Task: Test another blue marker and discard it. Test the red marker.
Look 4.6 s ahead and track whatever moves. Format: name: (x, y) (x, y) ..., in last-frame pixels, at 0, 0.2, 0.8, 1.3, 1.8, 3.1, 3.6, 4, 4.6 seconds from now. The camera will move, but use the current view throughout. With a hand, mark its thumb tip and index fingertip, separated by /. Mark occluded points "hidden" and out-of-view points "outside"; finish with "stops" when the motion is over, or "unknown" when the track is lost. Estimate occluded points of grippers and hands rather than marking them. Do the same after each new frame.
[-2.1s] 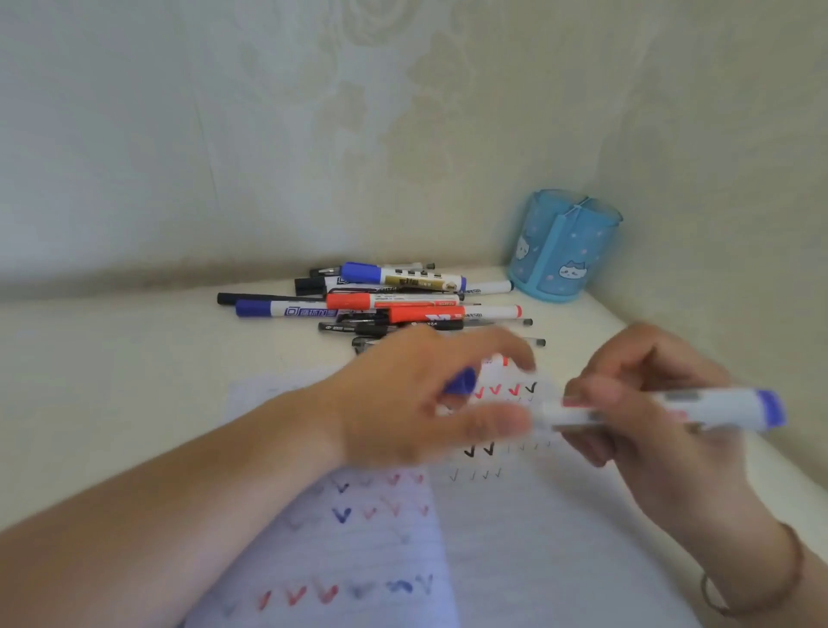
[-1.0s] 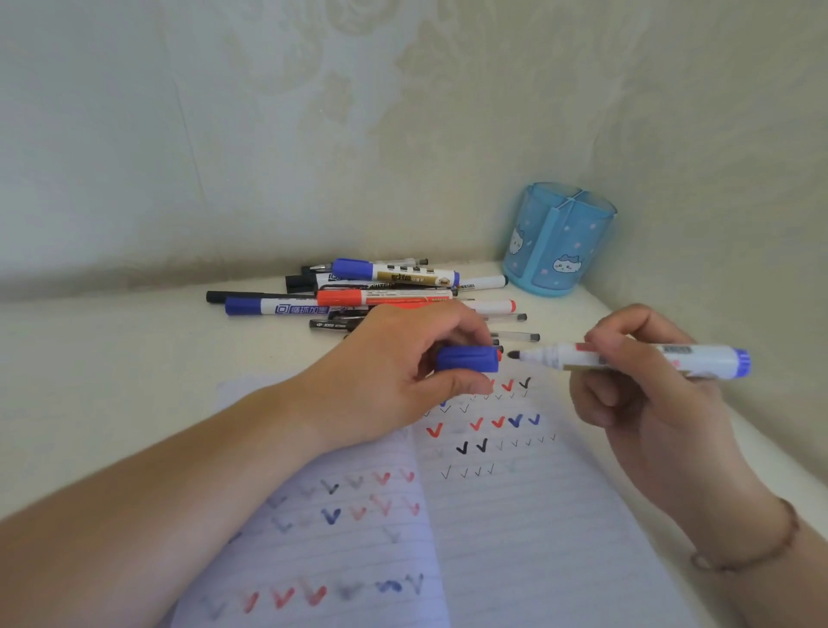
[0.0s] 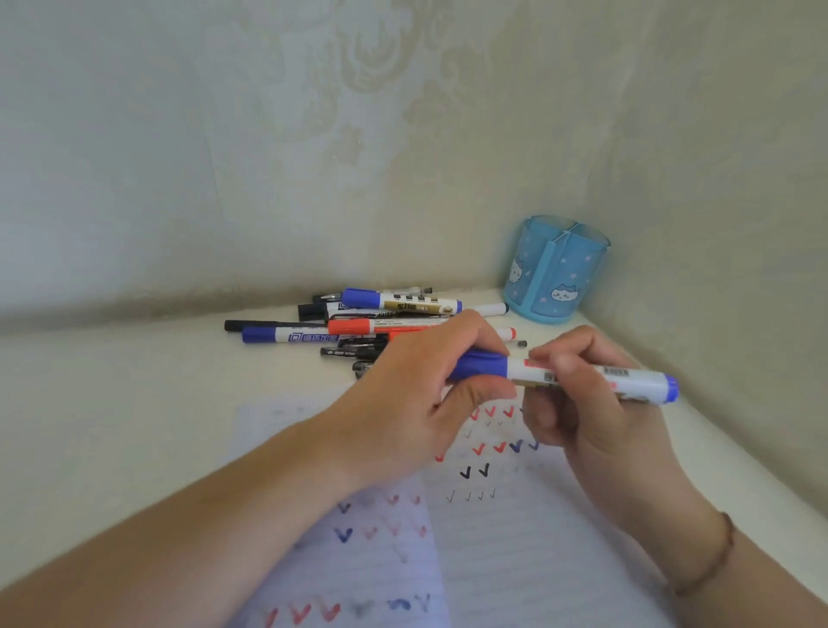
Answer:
blue-capped marker with gold label: (563, 375) (531, 362) outside hidden hidden hidden hidden hidden hidden
red marker with half-red, half-white barrel: (446, 334) (446, 334) hidden hidden hidden (586, 404) (607, 491) (640, 413) (595, 421)
left hand: (517, 376)/(504, 365) (504, 378)/(495, 346) outside unknown
right hand: (550, 357)/(548, 374) (576, 345)/(587, 357) outside unknown

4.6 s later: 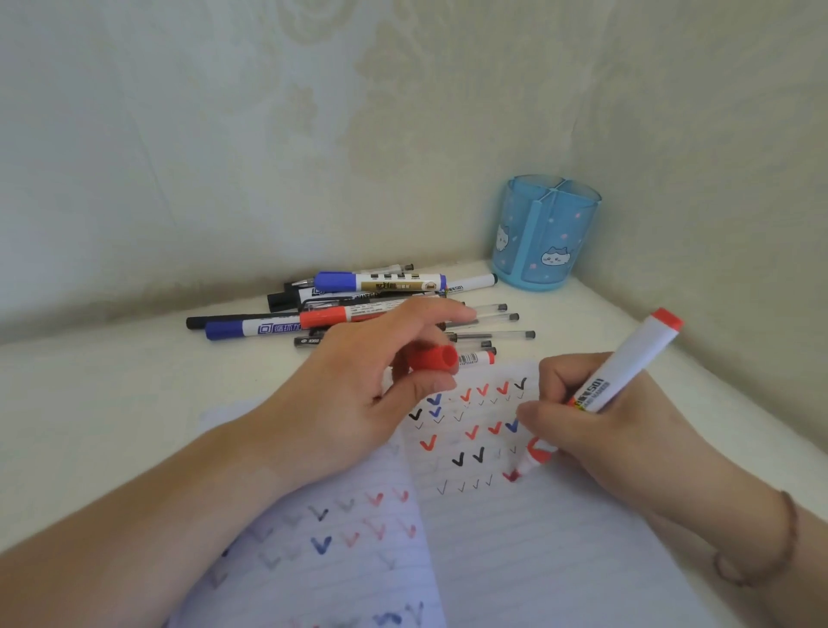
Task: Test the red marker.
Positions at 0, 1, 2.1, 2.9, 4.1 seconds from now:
red marker with half-red, half-white barrel: (598, 392) (588, 380) (650, 298) (646, 347) (756, 390)
red-capped white marker with fine print: (360, 312) (360, 312) (360, 312) (374, 298) (644, 375)
left hand: (461, 369)/(479, 311) (487, 394)/(489, 381) (419, 331)/(419, 303) (352, 304)/(354, 292) (438, 351)/(466, 330)
right hand: (521, 408)/(583, 431) (563, 404)/(553, 379) (634, 298)/(666, 304) (640, 326)/(665, 319) (576, 384)/(539, 380)

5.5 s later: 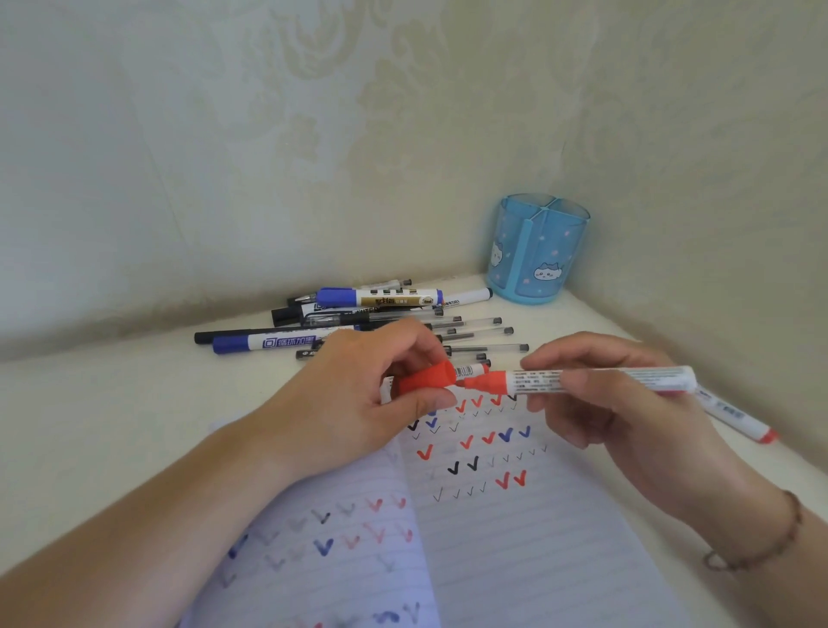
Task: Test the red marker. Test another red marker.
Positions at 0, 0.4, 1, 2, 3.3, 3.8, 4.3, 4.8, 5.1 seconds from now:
red-capped white marker with fine print: (580, 381) (536, 391) (510, 396) (650, 374) (627, 437) stops
blue-capped marker with gold label: (379, 297) (379, 297) (379, 297) (379, 297) (359, 283) (545, 412) (536, 454) (639, 358) (624, 391)
left hand: (458, 399)/(449, 368) (472, 406)/(474, 381) (465, 400)/(470, 380) (347, 314)/(341, 283) (347, 298)/(341, 288) (503, 418)/(505, 393) (513, 467)/(523, 445) (430, 352)/(454, 329) (443, 360)/(460, 327)
right hand: (558, 386)/(530, 372) (554, 399)/(523, 381) (498, 413)/(499, 395) (654, 398)/(680, 393) (546, 368)/(562, 378) (520, 426)/(548, 404) (508, 449)/(546, 453) (586, 386)/(613, 363) (542, 402)/(600, 418)

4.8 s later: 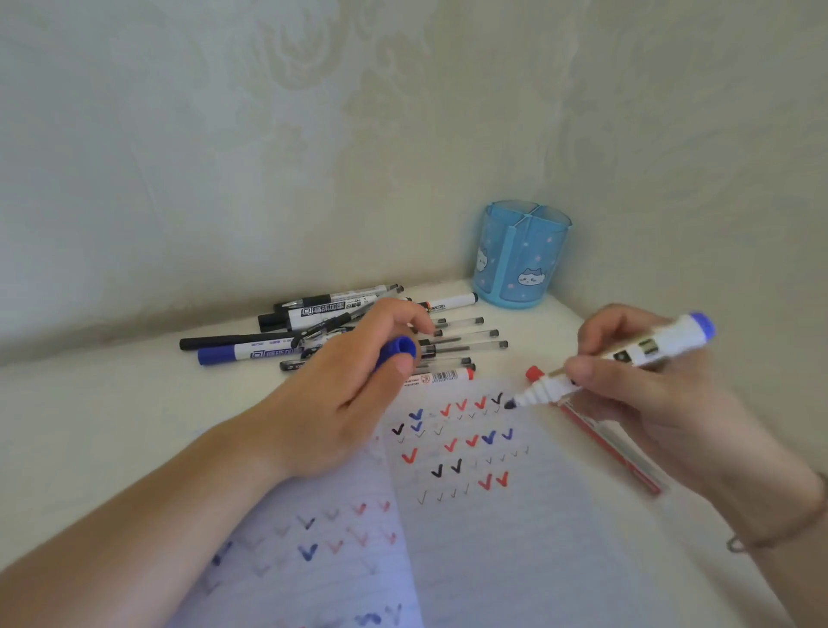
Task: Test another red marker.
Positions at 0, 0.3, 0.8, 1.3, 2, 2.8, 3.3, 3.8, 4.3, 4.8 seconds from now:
blue-capped marker with gold label: (612, 363) (600, 394) (584, 413) (604, 375) (523, 390) (480, 436) (599, 435) (597, 369) stops
red-capped white marker with barcode and red end: (430, 377) (430, 377) (430, 377) (430, 377) (430, 377) (430, 377) (430, 377) (402, 382) (482, 367) (514, 433)
left hand: (414, 358)/(438, 335) (427, 366)/(443, 333) (437, 372)/(454, 332) (451, 401)/(433, 362) (474, 395)/(470, 375) (478, 445)/(488, 383) (390, 371)/(386, 371) (399, 377)/(393, 378) (465, 382)/(473, 389) (476, 423)/(472, 436)
right hand: (562, 389)/(589, 367) (524, 405)/(578, 420) (516, 428)/(575, 435) (549, 383)/(544, 372) (540, 371)/(509, 368) (474, 462)/(471, 419) (559, 412)/(583, 398) (552, 364)/(564, 358) (527, 368)/(512, 382) (497, 417)/(532, 437)

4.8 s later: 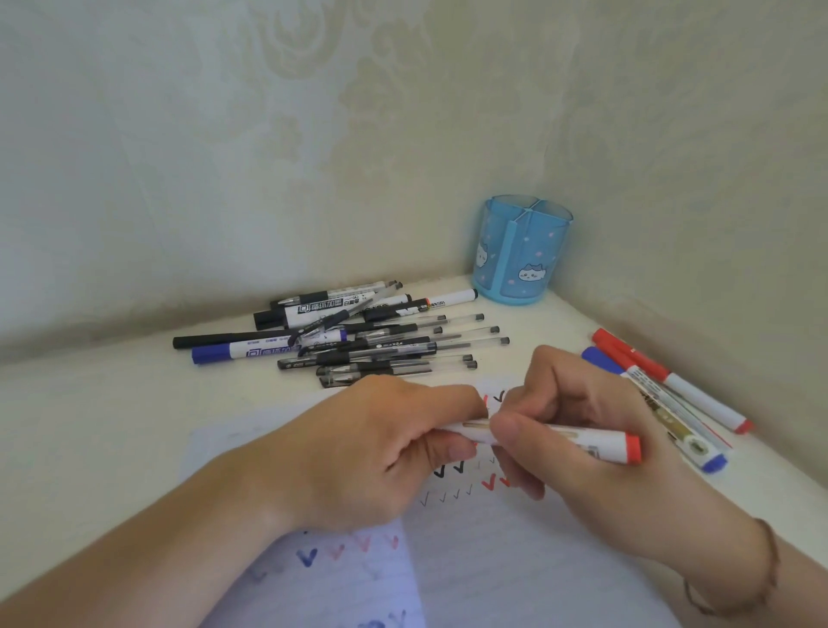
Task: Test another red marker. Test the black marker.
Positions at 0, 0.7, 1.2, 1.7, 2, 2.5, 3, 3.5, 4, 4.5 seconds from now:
red-capped white marker with barcode and red end: (530, 438) (605, 392) (595, 397) (592, 396) (604, 381) (538, 404) (540, 425) (580, 371) (611, 388) (609, 387)
left hand: (480, 423)/(475, 436) (459, 409)/(473, 367) (428, 368)/(449, 332) (449, 396)/(451, 343) (450, 385)/(442, 367) (467, 411)/(467, 387) (466, 402)/(471, 404) (398, 358)/(394, 305) (305, 308)/(308, 299) (268, 315)/(288, 306)
right hand: (504, 417)/(539, 437) (582, 372)/(528, 362) (526, 406)/(591, 414) (539, 403)/(590, 406) (570, 379)/(550, 378) (534, 399)/(530, 390) (497, 419)/(522, 425) (621, 433)/(539, 334) (602, 417)/(585, 409) (580, 403)/(556, 361)

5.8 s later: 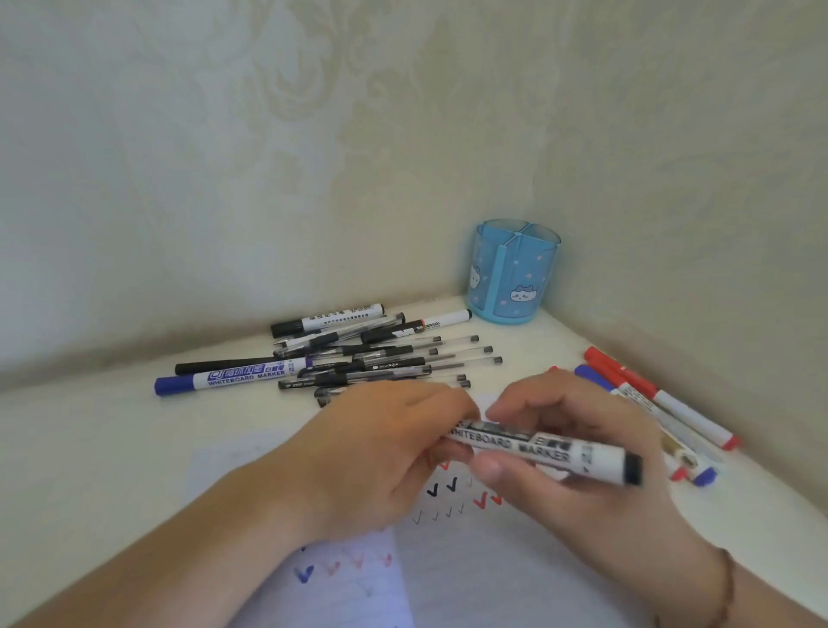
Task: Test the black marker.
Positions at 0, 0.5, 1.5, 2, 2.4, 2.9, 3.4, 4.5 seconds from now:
black-capped whiteboard marker: (530, 447) (509, 452) (536, 441) (531, 419) (519, 423) (497, 441) (578, 439) (538, 380)
black-capped white marker with dotted label: (329, 320) (329, 320) (329, 320) (329, 320) (329, 320) (329, 320) (329, 320) (313, 271)
left hand: (471, 434)/(466, 435) (367, 355)/(405, 342) (431, 425)/(433, 396) (440, 434)/(442, 407) (444, 432)/(454, 414) (438, 432)/(445, 352) (281, 326)/(281, 320) (252, 278)/(269, 257)
right hand: (484, 468)/(503, 427) (447, 441)/(465, 459) (458, 419)/(494, 445) (513, 410)/(495, 410) (484, 404)/(472, 407) (450, 506)/(482, 528) (558, 430)/(562, 379) (535, 382)/(540, 379)

